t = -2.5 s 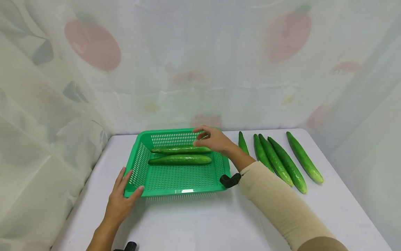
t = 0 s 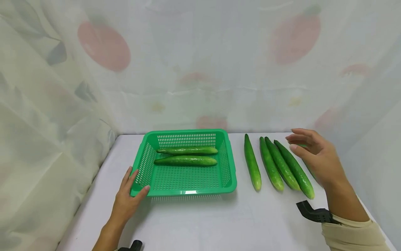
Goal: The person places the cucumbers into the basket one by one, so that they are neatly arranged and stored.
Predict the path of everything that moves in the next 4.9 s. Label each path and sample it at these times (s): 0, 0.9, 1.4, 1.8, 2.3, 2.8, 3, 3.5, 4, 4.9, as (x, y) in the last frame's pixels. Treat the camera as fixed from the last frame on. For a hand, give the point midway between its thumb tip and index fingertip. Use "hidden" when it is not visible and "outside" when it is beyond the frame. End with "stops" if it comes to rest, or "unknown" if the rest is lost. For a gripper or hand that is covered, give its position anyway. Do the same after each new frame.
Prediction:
light green cucumber: (312, 162) (312, 162) (312, 162) (312, 162) (312, 162) (312, 162) (311, 162) (312, 160) (317, 152) (305, 140)
right hand: (288, 140) (321, 142) (327, 149) (323, 154) (318, 161) (314, 164) (315, 167) (319, 166) (326, 161) (319, 149)

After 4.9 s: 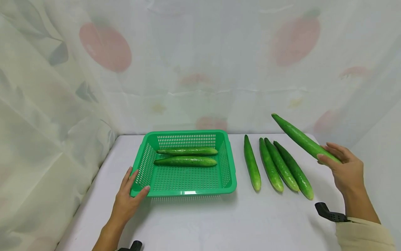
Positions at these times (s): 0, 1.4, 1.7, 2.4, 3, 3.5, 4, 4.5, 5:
light green cucumber: (305, 142) (263, 138) (251, 137) (225, 141) (206, 145) (196, 154) (190, 162) (190, 166) (188, 167)
right hand: (319, 150) (280, 144) (270, 142) (242, 144) (222, 147) (209, 152) (201, 160) (197, 161) (193, 163)

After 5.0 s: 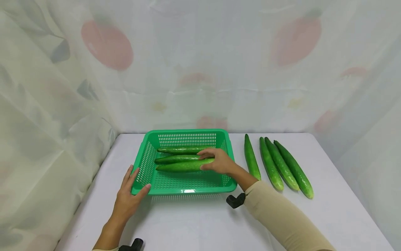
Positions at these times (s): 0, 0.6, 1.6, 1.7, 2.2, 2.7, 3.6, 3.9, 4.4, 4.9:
right hand: (194, 162) (191, 161) (192, 164) (192, 164) (194, 163) (193, 161) (197, 149) (201, 148) (212, 145) (229, 144)

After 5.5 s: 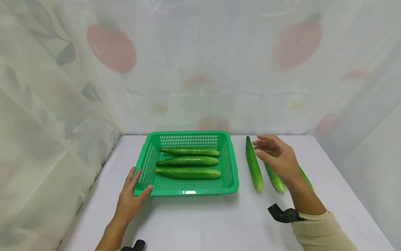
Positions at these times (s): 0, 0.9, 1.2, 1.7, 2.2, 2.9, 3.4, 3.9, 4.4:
dark green cucumber: (305, 178) (305, 178) (305, 178) (305, 178) (305, 178) (305, 178) (305, 178) (296, 171) (296, 170)
right hand: (253, 145) (285, 146) (294, 148) (305, 151) (309, 159) (308, 169) (305, 173) (303, 178) (302, 177)

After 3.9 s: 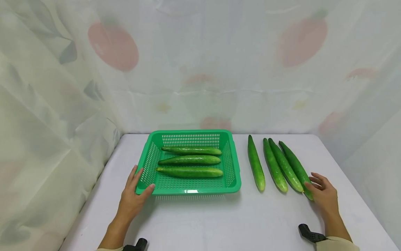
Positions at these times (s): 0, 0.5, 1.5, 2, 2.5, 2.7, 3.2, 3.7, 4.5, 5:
dark green cucumber: (299, 170) (298, 170) (310, 159) (310, 152) (302, 147) (297, 145) (277, 142) (257, 143) (220, 152) (201, 162)
right hand: (306, 178) (304, 176) (321, 170) (324, 164) (316, 160) (311, 158) (292, 153) (274, 151) (238, 156) (216, 162)

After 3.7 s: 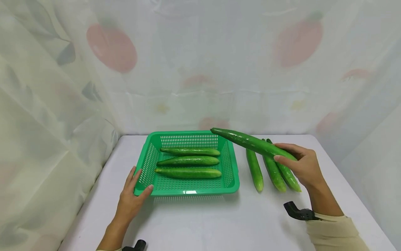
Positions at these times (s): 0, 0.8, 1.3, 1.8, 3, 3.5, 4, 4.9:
dark green cucumber: (254, 144) (218, 153) (199, 163) (191, 172) (188, 181) (189, 183) stops
right hand: (272, 152) (236, 157) (215, 163) (202, 170) (193, 181) (194, 183) (193, 184) (196, 173)

